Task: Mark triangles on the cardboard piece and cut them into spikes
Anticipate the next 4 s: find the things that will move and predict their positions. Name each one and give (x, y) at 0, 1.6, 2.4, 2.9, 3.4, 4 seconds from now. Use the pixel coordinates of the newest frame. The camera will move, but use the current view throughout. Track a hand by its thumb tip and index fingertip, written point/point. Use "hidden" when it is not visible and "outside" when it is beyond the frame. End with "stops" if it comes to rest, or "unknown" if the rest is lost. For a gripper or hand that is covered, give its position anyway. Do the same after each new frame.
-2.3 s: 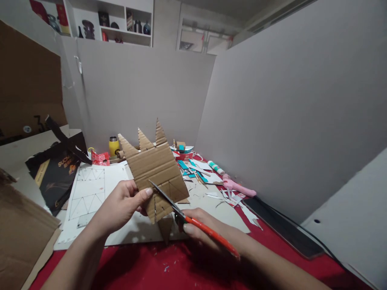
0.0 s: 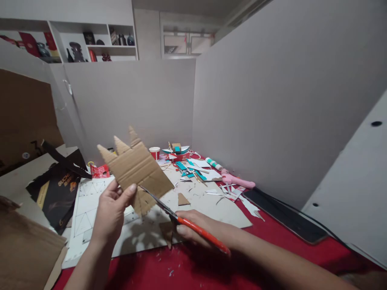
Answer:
spiked brown cardboard piece: (139, 173) (160, 189) (149, 182) (113, 168) (135, 176) (134, 181)
scissors with orange and green handles: (177, 217) (212, 204) (192, 196) (182, 217) (198, 227) (191, 227)
left hand: (137, 184)/(131, 173) (158, 201)/(155, 192) (151, 195)/(150, 186) (119, 178)/(113, 171) (136, 188)/(134, 186) (134, 189)/(135, 187)
right hand: (176, 231)/(184, 235) (180, 208)/(170, 202) (176, 204)/(178, 208) (177, 232)/(192, 225) (193, 249)/(216, 244) (185, 247)/(212, 254)

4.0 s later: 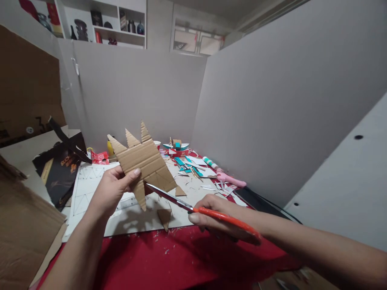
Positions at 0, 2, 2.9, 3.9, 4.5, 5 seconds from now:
spiked brown cardboard piece: (142, 165) (169, 200) (155, 165) (157, 155) (159, 156) (154, 153)
scissors with orange and green handles: (193, 209) hidden (206, 228) (191, 183) (195, 188) (196, 187)
left hand: (142, 171)/(141, 171) (157, 173)/(163, 197) (153, 175)/(151, 170) (156, 161)/(153, 161) (156, 160)/(154, 160) (154, 159)/(151, 160)

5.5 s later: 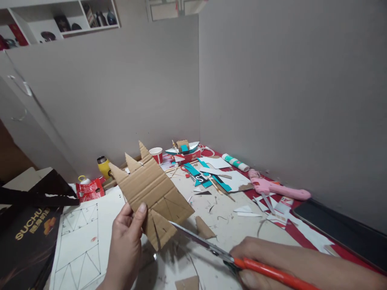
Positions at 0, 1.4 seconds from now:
spiked brown cardboard piece: (150, 192) (162, 197)
left hand: (146, 204)/(146, 194) (162, 214)/(163, 204)
right hand: (242, 271)/outside (234, 270)/outside

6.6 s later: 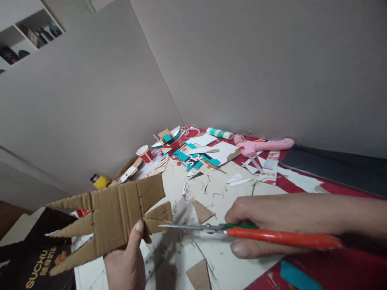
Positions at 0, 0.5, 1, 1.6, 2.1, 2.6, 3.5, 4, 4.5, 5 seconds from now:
spiked brown cardboard piece: (118, 216) (122, 219) (125, 221) (127, 220) (120, 234) (121, 228) (122, 231) (128, 219) (120, 210) (161, 218)
scissors with orange and green handles: (227, 230) (224, 233) (221, 235) (221, 238) (222, 241) (219, 232) (221, 234) (219, 225) (216, 191) (214, 214)
triangular cardboard offcut: (161, 213) (166, 215) (171, 217) (170, 216) (172, 218) (172, 216) (173, 217) (172, 216) (153, 206) (200, 227)

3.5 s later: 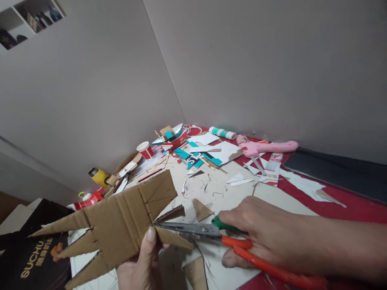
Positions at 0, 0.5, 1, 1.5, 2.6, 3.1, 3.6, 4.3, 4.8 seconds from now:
spiked brown cardboard piece: (121, 226) (127, 214) (119, 205) (161, 214) (163, 209) (177, 202) (178, 195) stops
scissors with orange and green handles: (220, 233) (219, 223) (218, 190) (215, 212) (224, 175) (214, 191) (219, 186) stops
triangular cardboard offcut: (172, 213) (172, 213) (154, 202) (200, 223) (212, 239) stops
left hand: (152, 223)/(148, 228) (152, 225)/(135, 205) (139, 211)/(128, 202) unknown
right hand: (224, 258)/(240, 246) (220, 248)/(236, 228) (215, 203)/(235, 199) (210, 231)/(226, 222) (207, 190)/(216, 193) (210, 220)/(214, 211) (210, 215)/(215, 207) (207, 214)/(214, 204) (207, 213)/(214, 203)

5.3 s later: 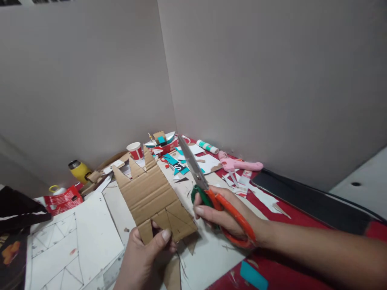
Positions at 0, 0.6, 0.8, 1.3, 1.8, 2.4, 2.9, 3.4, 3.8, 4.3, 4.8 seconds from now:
spiked brown cardboard piece: (151, 197) (140, 197) (137, 196) (137, 196) (97, 193) (64, 203) (73, 202) (91, 201) (94, 202) (99, 204) (99, 205)
scissors with orange and green handles: (206, 192) (205, 204) (204, 207) (204, 212) (198, 207) (191, 239) (174, 258) (178, 253) (180, 252) (183, 251) (186, 251)
left hand: (171, 231)/(163, 232) (159, 222)/(157, 230) (158, 223)/(156, 229) (155, 223)/(155, 229) (122, 212)/(120, 203) (103, 224)/(108, 218) (111, 225)/(119, 229) (125, 223)/(131, 228) (128, 222)/(132, 228) stops
right hand: (191, 212)/(197, 208) (194, 217)/(199, 216) (199, 223)/(204, 219) (197, 226)/(205, 223) (198, 224)/(203, 223) (189, 267)/(195, 252) outside/(170, 270) outside/(181, 268) (177, 287)/(185, 268) (181, 284)/(189, 268) (182, 281)/(193, 268)

